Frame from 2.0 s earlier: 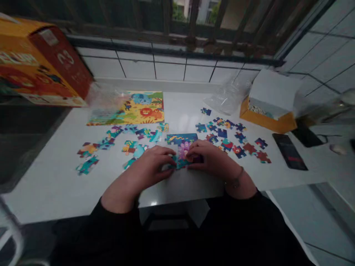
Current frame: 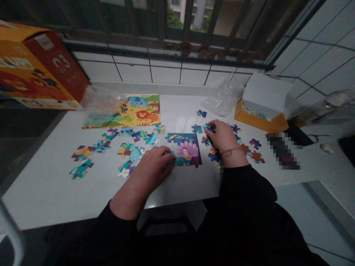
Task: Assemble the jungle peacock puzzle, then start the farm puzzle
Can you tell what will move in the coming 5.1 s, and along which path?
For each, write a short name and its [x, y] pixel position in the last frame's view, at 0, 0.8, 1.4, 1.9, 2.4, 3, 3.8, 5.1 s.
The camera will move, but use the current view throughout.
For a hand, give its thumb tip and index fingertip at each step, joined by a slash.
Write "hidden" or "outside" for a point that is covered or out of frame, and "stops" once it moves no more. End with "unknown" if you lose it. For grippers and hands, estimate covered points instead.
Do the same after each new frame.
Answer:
purple and white rabbit-head puzzle piece: [125, 171] [125, 171] [125, 171] [125, 171] [125, 171] [125, 171] [130, 181] [150, 189]
light blue puzzle piece: [136, 154] [136, 154] [136, 154] [136, 154] [136, 154] [136, 154] [148, 173] [164, 180]
teal puzzle piece with light blue stripe: [152, 138] [152, 138] [155, 145] stops
left hand: [170, 163]/[174, 161] [169, 157]/[169, 155] [149, 150]/[151, 147] [118, 148]/[123, 146] [141, 159]/[137, 148] [127, 164]/[133, 154] [125, 186]/[128, 176] [150, 183]/[140, 190]
right hand: [206, 130]/[207, 126] [214, 128]/[214, 130] [212, 130]/[212, 132] [212, 129]/[213, 131] [212, 129]/[213, 130] [207, 131]/[208, 133] [156, 184]/[155, 186] [174, 183]/[169, 181]

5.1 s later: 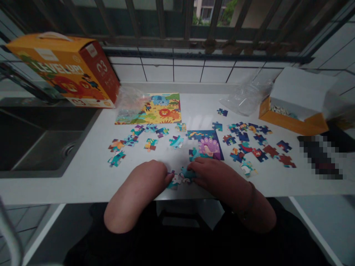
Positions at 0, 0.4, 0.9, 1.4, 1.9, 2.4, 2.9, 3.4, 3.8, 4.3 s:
purple and white rabbit-head puzzle piece: [174, 180] [176, 181] [176, 181] [176, 183] [192, 171] [193, 173] [191, 175] stops
light blue puzzle piece: [187, 174] [192, 172] [190, 170] [160, 168] [175, 170] [176, 169] [176, 169] [176, 169] [176, 163] [178, 160]
white and teal rabbit-body puzzle piece: [248, 168] [248, 168] [248, 168] [248, 168] [248, 168] [248, 168] [248, 168] [248, 168] [248, 168] [249, 159]
left hand: [173, 175]/[164, 181] [174, 171]/[163, 178] [183, 162]/[182, 158] [164, 164]/[162, 162] [175, 167]/[176, 165] [173, 174]/[174, 163] [172, 170]/[175, 163] [174, 171]/[175, 163] [175, 169]/[175, 160] [186, 174]/[183, 164]
right hand: [196, 177]/[191, 175] [197, 178]/[195, 171] [192, 179]/[193, 169] [178, 193]/[174, 181] [195, 178]/[188, 168] [197, 180]/[189, 170] [194, 181]/[187, 172] [195, 183]/[187, 176] [195, 182]/[189, 173] [246, 168]/[253, 160]

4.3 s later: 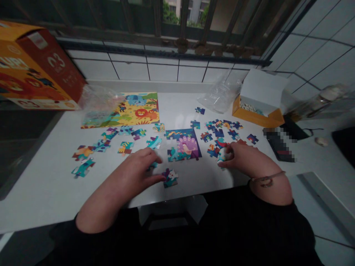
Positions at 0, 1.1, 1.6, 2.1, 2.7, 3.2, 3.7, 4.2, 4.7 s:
white and teal rabbit-body puzzle piece: [224, 155] [210, 167] [182, 176] [182, 177] [181, 178] [181, 178] [182, 178] hidden hidden
teal puzzle piece with purple and white tip: [83, 168] [83, 168] [83, 168] [83, 168] [83, 168] [83, 167] [109, 177] [134, 179] [135, 173]
left hand: [164, 177]/[161, 167] [167, 186]/[169, 176] [169, 187]/[173, 176] [168, 187]/[171, 177] [169, 188]/[176, 176] [91, 167]/[80, 174] [100, 178]/[114, 169] [132, 189]/[134, 174] [131, 180]/[137, 169]
right hand: [222, 163]/[228, 155] [209, 168]/[208, 162] [183, 176]/[182, 170] [184, 175]/[186, 171] [183, 175]/[185, 170] [183, 176]/[180, 172] [185, 176]/[183, 170] [153, 169]/[150, 165] [153, 169]/[153, 167]

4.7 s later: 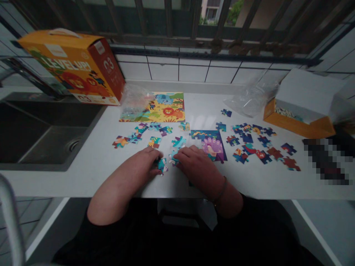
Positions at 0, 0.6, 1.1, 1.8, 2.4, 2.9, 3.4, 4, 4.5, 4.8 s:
purple and white rabbit-head puzzle piece: hidden hidden hidden [195, 179] [182, 180] [182, 179] [184, 178] stops
light blue puzzle piece: [174, 159] [172, 161] [173, 158] [180, 164] [182, 163] stops
white and teal rabbit-body puzzle piece: hidden hidden hidden [204, 178] [191, 178] [193, 178] stops
teal puzzle piece with purple and white tip: [161, 165] [164, 163] [164, 163] [171, 164] [172, 163] [172, 163] [174, 166] stops
teal puzzle piece with light blue stripe: [179, 143] [179, 143] [179, 143] [179, 143] [179, 143] [179, 143] [179, 143] [181, 144] [191, 161] [201, 162]
left hand: [157, 171]/[163, 162] [158, 168]/[164, 160] [159, 167]/[167, 162] [173, 168]/[175, 162] [174, 165]/[173, 162] [173, 165]/[174, 161] [176, 158]/[173, 152] [182, 150]/[176, 143] [190, 170]/[192, 156] [178, 180]/[183, 160]
right hand: [178, 164]/[177, 162] [179, 165]/[171, 164] [178, 168]/[168, 164] [202, 186]/[199, 175] [189, 186]/[186, 176] [188, 184]/[183, 176] [201, 162]/[200, 160] [203, 152]/[202, 152] [198, 169]/[195, 162] [205, 172]/[201, 164]

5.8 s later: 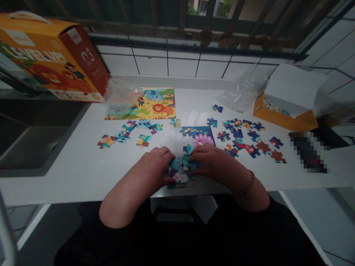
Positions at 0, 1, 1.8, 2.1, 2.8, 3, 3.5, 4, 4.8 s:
purple and white rabbit-head puzzle piece: [175, 178] [176, 179] [176, 179] [176, 179] [175, 179] [172, 178] [171, 178] [174, 181] [193, 188]
light blue puzzle piece: [176, 164] [177, 165] [177, 165] [177, 165] hidden hidden hidden hidden [195, 172]
white and teal rabbit-body puzzle piece: [187, 178] [188, 179] [188, 179] [187, 179] [185, 180] [183, 179] [182, 179] [184, 182] [202, 189]
teal puzzle piece with light blue stripe: [189, 163] [192, 164] [191, 164] [189, 166] [183, 165] [182, 166] [182, 165] [184, 168] [202, 175]
left hand: [170, 180]/[173, 164] [172, 181]/[174, 165] [171, 181]/[174, 165] [172, 181]/[174, 165] [171, 186]/[176, 169] [167, 187]/[173, 168] [168, 188]/[173, 170] [169, 188]/[176, 174] [189, 197]/[195, 180]
right hand: [193, 173]/[190, 165] [200, 170]/[197, 159] [199, 170]/[194, 164] [194, 171]/[187, 167] [189, 173]/[181, 170] [187, 172]/[180, 167] [191, 169]/[187, 164] [193, 169]/[191, 168] [215, 153]/[212, 151]

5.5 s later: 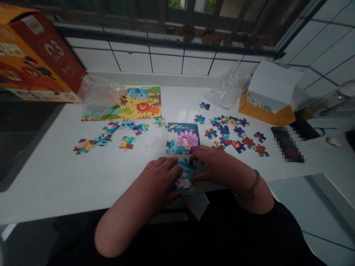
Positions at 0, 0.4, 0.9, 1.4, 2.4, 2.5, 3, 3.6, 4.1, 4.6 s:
purple and white rabbit-head puzzle piece: [179, 183] [179, 182] [182, 179] [182, 179] [177, 179] [177, 180] [176, 180] [173, 177] [173, 175] [172, 173]
light blue puzzle piece: [183, 168] hidden hidden hidden [177, 165] [176, 164] [175, 165] [174, 162] [174, 159] [174, 158]
white and teal rabbit-body puzzle piece: [190, 184] [190, 183] [193, 179] [193, 180] [188, 179] [188, 179] [188, 180] [185, 177] [185, 175] [184, 174]
teal puzzle piece with light blue stripe: [190, 170] [189, 169] [193, 165] [192, 165] [186, 164] [186, 164] [185, 164] [183, 162] [184, 159] [183, 158]
left hand: [175, 193]/[181, 174] [175, 191]/[183, 169] [179, 187]/[187, 167] [179, 188]/[183, 173] [166, 189]/[174, 171] [165, 187]/[174, 168] [163, 181]/[169, 163] [165, 169]/[169, 162] [164, 166]/[169, 159] [164, 165]/[173, 157]
right hand: [195, 177]/[192, 164] [195, 164]/[192, 163] [205, 159]/[203, 160] [206, 159]/[203, 161] [189, 168]/[192, 162] [189, 168]/[192, 162] [188, 168]/[191, 161] [185, 166]/[190, 159] [186, 164]/[190, 158] [186, 162]/[189, 158]

